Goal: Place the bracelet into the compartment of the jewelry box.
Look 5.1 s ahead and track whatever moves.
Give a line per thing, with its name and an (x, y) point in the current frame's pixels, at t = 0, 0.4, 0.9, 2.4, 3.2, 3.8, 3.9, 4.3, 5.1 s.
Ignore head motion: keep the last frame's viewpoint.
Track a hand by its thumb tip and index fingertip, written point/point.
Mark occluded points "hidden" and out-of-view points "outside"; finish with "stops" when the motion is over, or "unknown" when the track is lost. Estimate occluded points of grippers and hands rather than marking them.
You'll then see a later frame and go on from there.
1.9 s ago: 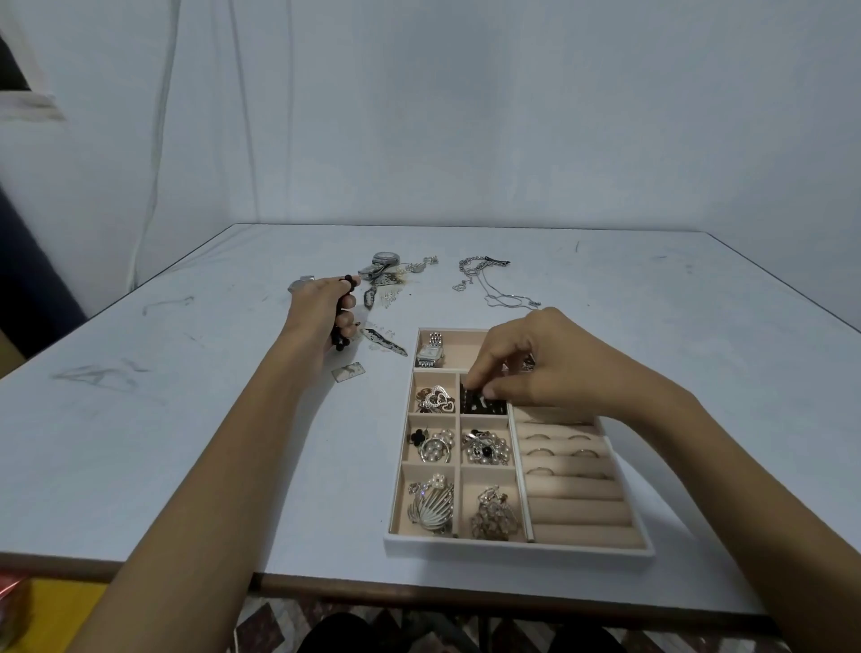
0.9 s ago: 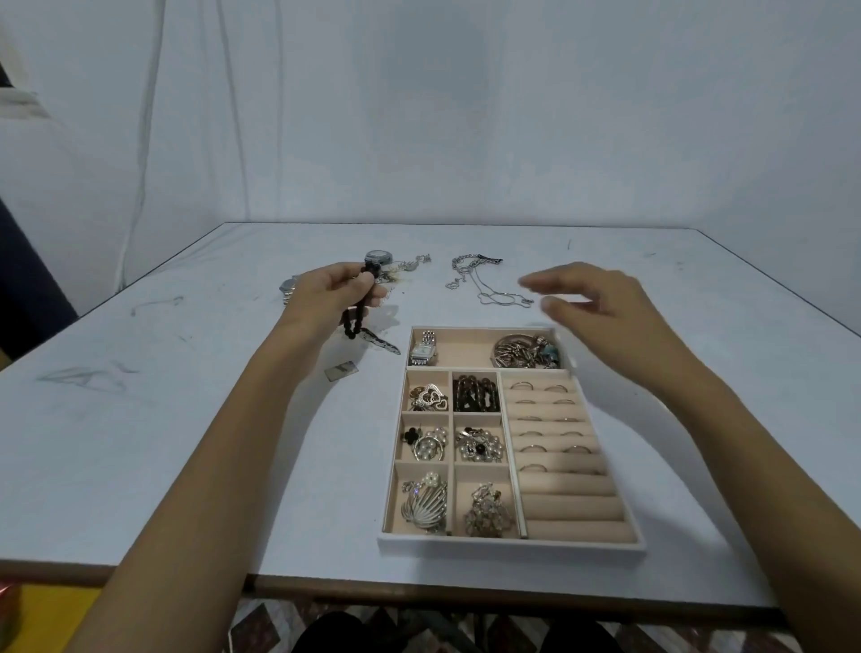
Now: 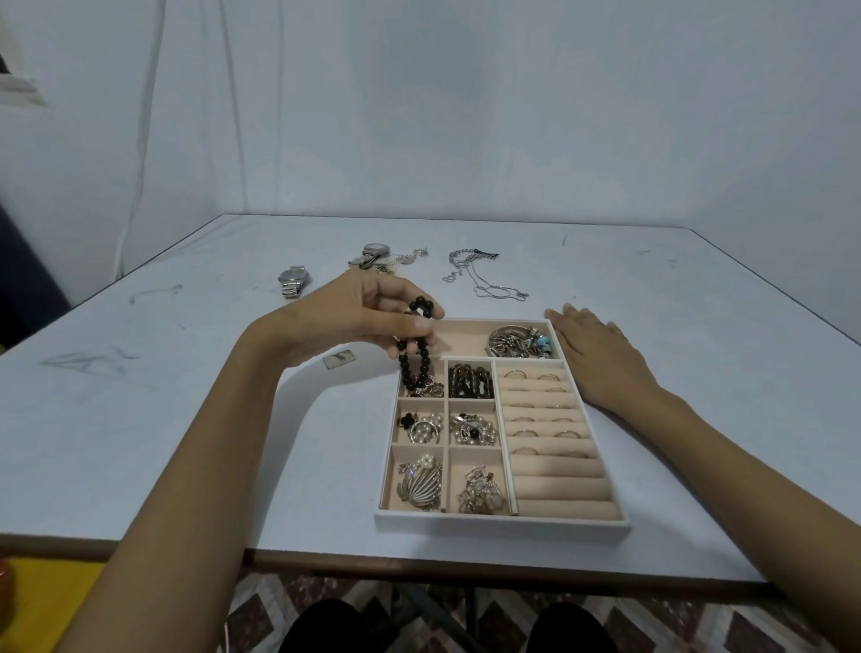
black bead bracelet: (416, 346) (423, 355) (420, 373) (425, 381) stops
silver dangling earring: (451, 276) (451, 276) (451, 276) (451, 276) (451, 276) (454, 264) (454, 263) (488, 250) (519, 278)
left hand: (430, 330)/(440, 316) (433, 337)/(444, 334) (429, 366)/(436, 363) (426, 339)/(432, 332) (355, 304)/(365, 295) (357, 305)/(371, 298) (357, 305)/(371, 298) (358, 306)/(372, 299) (391, 255)/(392, 253)
right hand: (552, 335)/(549, 305) (556, 330)/(549, 307) (557, 330)/(550, 307) (557, 329)/(548, 309) (530, 282)/(523, 287) (459, 274)/(449, 272) (458, 275)/(452, 273) (490, 255)/(494, 251) (516, 284)/(520, 279)

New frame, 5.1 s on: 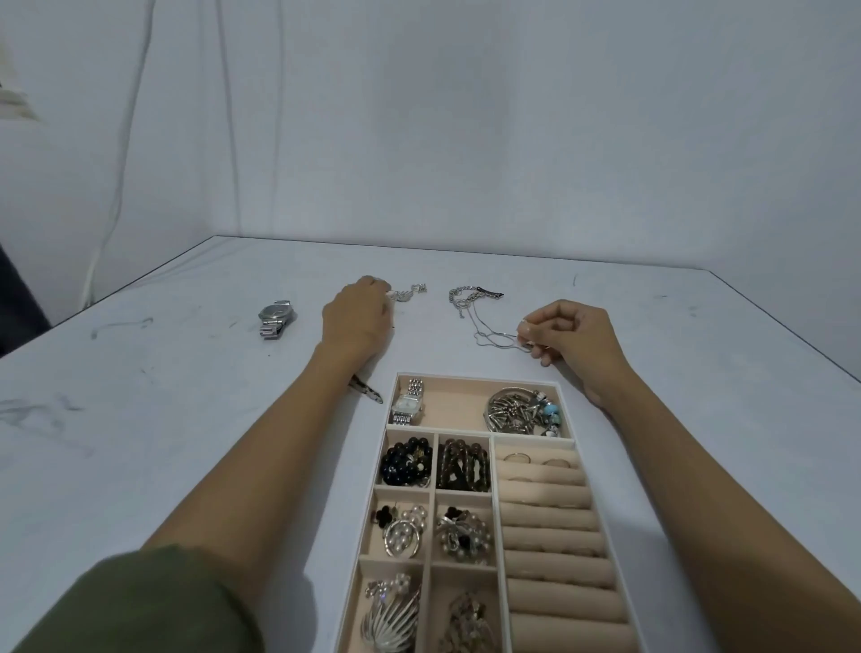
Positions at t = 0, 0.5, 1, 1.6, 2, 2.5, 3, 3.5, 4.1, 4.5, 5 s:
silver dangling earring: (525, 339) (520, 340) (514, 337) (453, 338) (459, 422) (459, 458) (454, 470) (459, 492) (462, 508) (462, 519) (461, 530)
beaded silver hoop: (402, 295) (394, 299) (399, 299) (400, 364) (408, 416) (404, 488) (401, 526) stops
left hand: (385, 293)/(386, 289) (378, 285)/(374, 284) (396, 290)/(388, 286) (399, 359)/(388, 345) (410, 419)/(407, 402) (405, 484)/(411, 463) (407, 525)/(411, 495) (421, 541)/(428, 506) (402, 427)/(415, 417) (381, 391)/(385, 357) (380, 392)/(386, 356)
right hand: (521, 333)/(526, 327) (515, 337)/(521, 331) (506, 330)/(510, 323) (464, 336)/(455, 325) (464, 416)/(453, 399) (471, 445)/(461, 430) (464, 457)/(454, 442) (463, 477)/(453, 459) (469, 503)/(460, 483) (476, 510)/(471, 499) (457, 520)/(450, 513)

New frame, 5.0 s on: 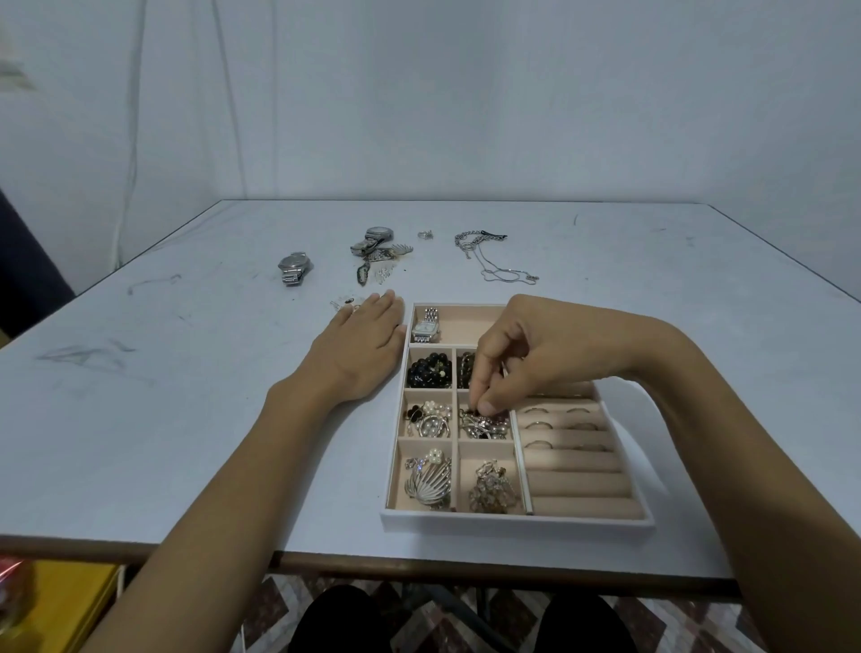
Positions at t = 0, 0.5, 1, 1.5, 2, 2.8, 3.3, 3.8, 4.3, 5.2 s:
silver hoop earring: (425, 234) (425, 234) (425, 234) (425, 234) (424, 240) (447, 293) (459, 352) (472, 410) (487, 472) (485, 478)
silver fan-shaped earring: (400, 250) (400, 250) (400, 250) (403, 247) (405, 244) (400, 248) (410, 264) (442, 306) (434, 326) (435, 382)
left hand: (399, 324)/(402, 294) (403, 315)/(395, 316) (396, 264)/(397, 247) (402, 246)/(406, 243) (394, 247)/(405, 246) (393, 264)/(399, 258) (396, 278)/(407, 252) (420, 311)/(442, 305) (426, 327)/(445, 315) (440, 380)/(446, 361)
right hand: (478, 410)/(472, 405) (464, 313)/(460, 318) (468, 268)/(470, 270) (447, 237)/(431, 225) (435, 238)/(427, 240) (454, 306)/(451, 293) (481, 370)/(470, 352) (493, 415)/(475, 398) (505, 466)/(483, 450) (605, 394)/(594, 352)

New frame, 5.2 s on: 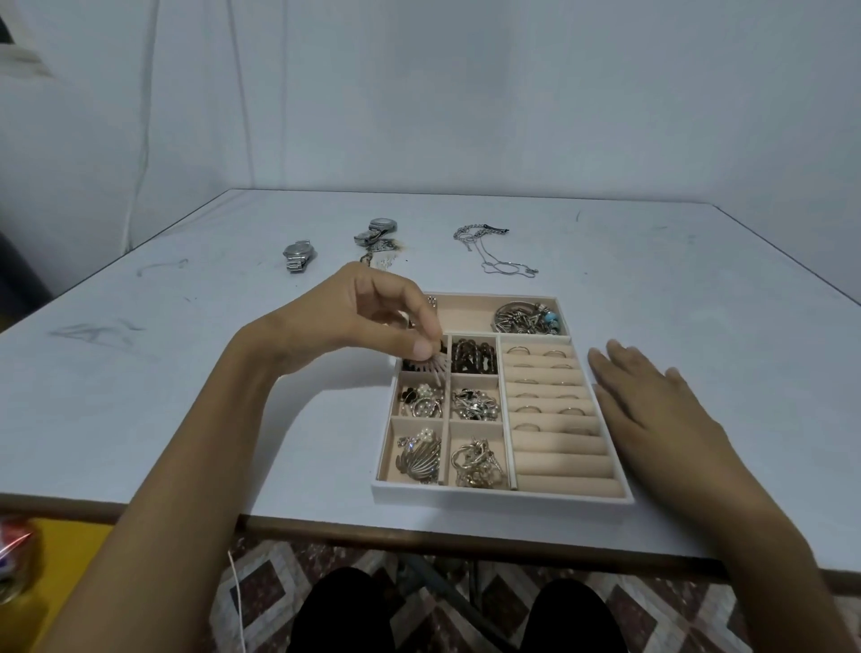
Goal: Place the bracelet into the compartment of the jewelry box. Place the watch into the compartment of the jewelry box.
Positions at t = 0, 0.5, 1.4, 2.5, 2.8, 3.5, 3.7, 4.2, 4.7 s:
silver fan-shaped earring: (428, 362) (415, 456) stops
silver watch with dark dial: (299, 254) (299, 254) (299, 254) (312, 245) (311, 231) (310, 229) (315, 228) (391, 222) (451, 275)
silver watch with white dial: (382, 226) (382, 226) (382, 226) (382, 226) (380, 227) (355, 229) (370, 212) (466, 206) (537, 224)
left hand: (433, 361)/(439, 343) (416, 452)/(427, 431) (384, 286)/(394, 280) (317, 244)/(303, 236) (315, 230)/(297, 222) (313, 229)/(292, 221) (317, 229)/(299, 219) (392, 230)/(384, 207) (452, 287)/(457, 261)
right hand: (595, 383)/(588, 342) (594, 376)/(588, 337) (593, 378)/(590, 334) (431, 223)/(432, 234) (376, 220)/(386, 226) (356, 233)/(360, 223) (360, 212)/(362, 205) (473, 204)/(462, 189) (541, 248)/(527, 216)

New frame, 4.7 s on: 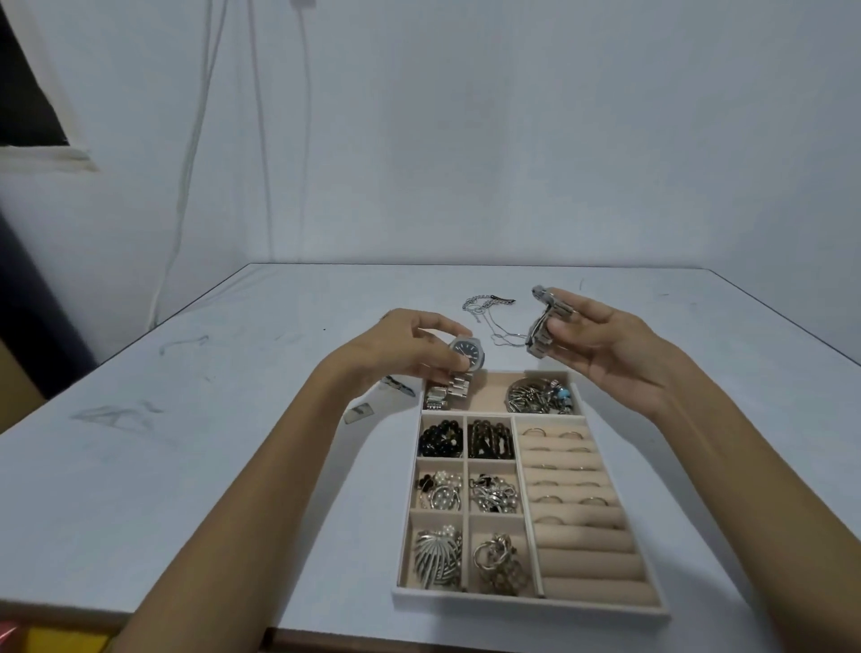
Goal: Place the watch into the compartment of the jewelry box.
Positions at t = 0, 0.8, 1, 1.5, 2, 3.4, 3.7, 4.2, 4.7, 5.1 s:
silver watch with dark dial: (465, 357) (467, 384) stops
silver watch with white dial: (545, 302) (549, 303) (547, 305) (538, 312) (536, 315) (502, 348) (488, 364) (483, 375) (487, 384) (491, 391)
left hand: (466, 367)/(470, 340) (474, 374)/(466, 369) (471, 360)/(468, 358) (470, 371)/(481, 362) (497, 377)/(486, 363) (400, 363)/(393, 340) stops
right hand: (553, 333)/(535, 296) (552, 327)/(543, 291) (550, 330)/(541, 292) (541, 336)/(532, 298) (543, 342)/(530, 299) (505, 387)/(500, 335) (491, 400)/(487, 352) (471, 372)/(478, 360) (497, 385)/(493, 361) (501, 394)/(494, 374)

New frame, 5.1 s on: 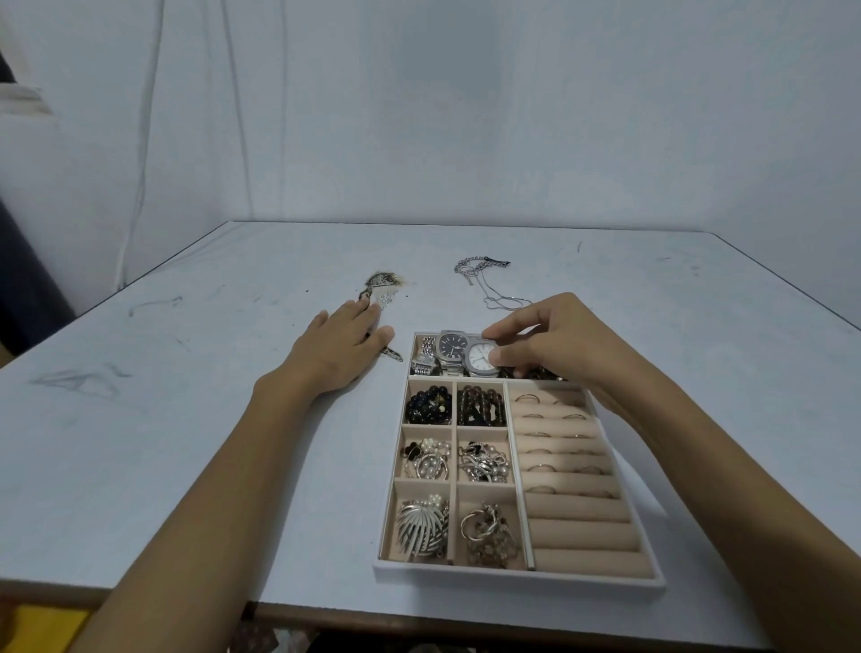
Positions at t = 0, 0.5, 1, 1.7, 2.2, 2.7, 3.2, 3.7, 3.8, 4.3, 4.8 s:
thin metal ring: hidden hidden hidden (462, 266) (457, 251) (476, 276) (512, 350) (548, 461) (545, 465) (552, 506) (557, 496)
thin metal ring: hidden hidden hidden (474, 266) (485, 253) (517, 276) (541, 328) (601, 473) (608, 489) (603, 520) (602, 520)
left hand: (386, 326)/(378, 302) (389, 325)/(379, 309) (426, 268)/(435, 266) (457, 261)/(460, 261) (446, 237)/(455, 243) (470, 269)/(472, 276) (511, 349)/(514, 340) (551, 454)/(545, 437) (549, 461)/(544, 440) (557, 504)/(554, 477) (563, 496)/(559, 469)
right hand: (492, 358)/(485, 338) (498, 319)/(492, 311) (497, 270)/(491, 268) (479, 269)/(474, 266) (494, 248)/(487, 255) (523, 273)/(516, 271) (546, 327)/(540, 325) (604, 465)/(598, 457) (617, 485)/(608, 477) (606, 521)/(596, 498) (593, 524)/(596, 517)

